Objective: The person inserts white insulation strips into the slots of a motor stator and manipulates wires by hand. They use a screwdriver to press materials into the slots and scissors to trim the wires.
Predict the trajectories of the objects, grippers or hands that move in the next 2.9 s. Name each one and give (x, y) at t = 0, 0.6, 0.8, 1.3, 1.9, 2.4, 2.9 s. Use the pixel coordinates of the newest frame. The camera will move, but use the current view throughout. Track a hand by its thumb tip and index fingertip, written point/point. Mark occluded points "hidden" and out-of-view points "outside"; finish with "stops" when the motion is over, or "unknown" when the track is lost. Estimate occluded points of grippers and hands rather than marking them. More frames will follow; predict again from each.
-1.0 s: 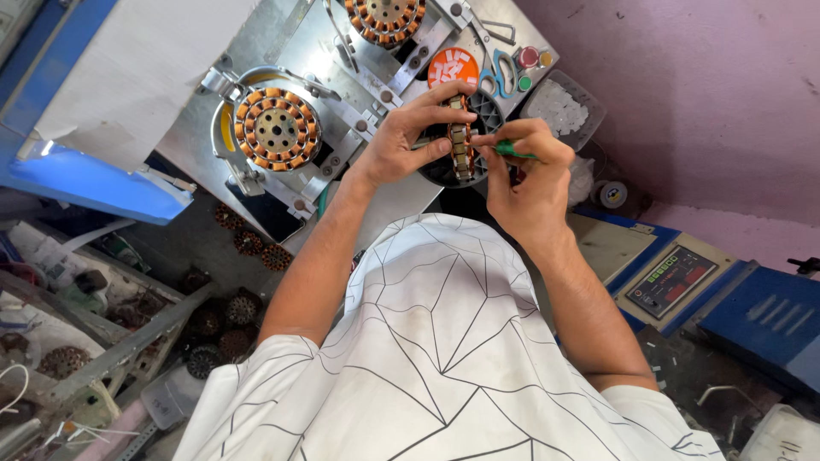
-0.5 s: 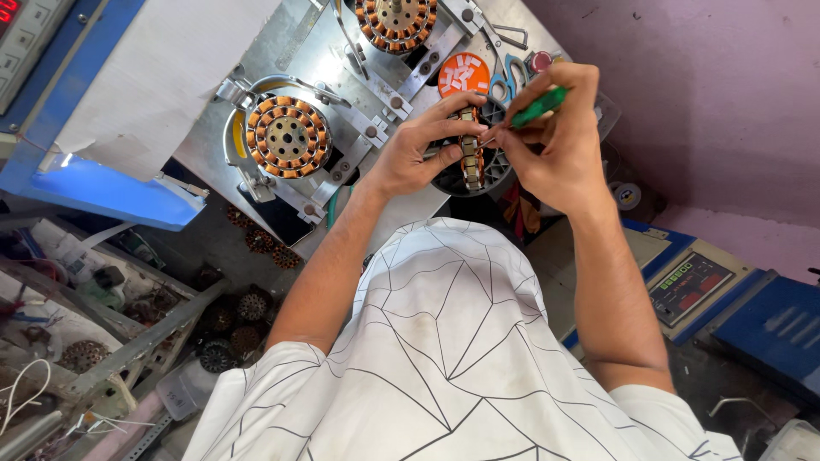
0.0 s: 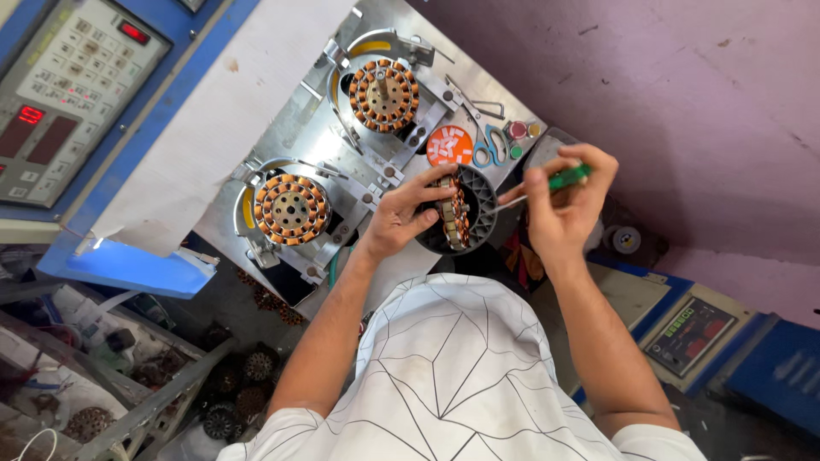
green-handled screwdriver: (545, 187) (518, 168) (529, 176) (574, 211) (546, 281) (522, 292) (479, 279)
small white insulation strip: hidden hidden hidden (534, 199) (508, 265) (479, 281) (446, 257)
left hand: (440, 214)/(454, 189) (435, 178)/(449, 166) (451, 172)/(454, 154) (534, 201)/(534, 191) (502, 257)/(503, 258) (471, 285)/(472, 277) (440, 257)/(438, 254)
right hand: (520, 173)/(538, 160) (479, 150)/(479, 145) (491, 139)/(494, 131) (540, 202)/(539, 201) (516, 268)/(521, 261) (488, 279)/(488, 273) (455, 258)/(458, 253)

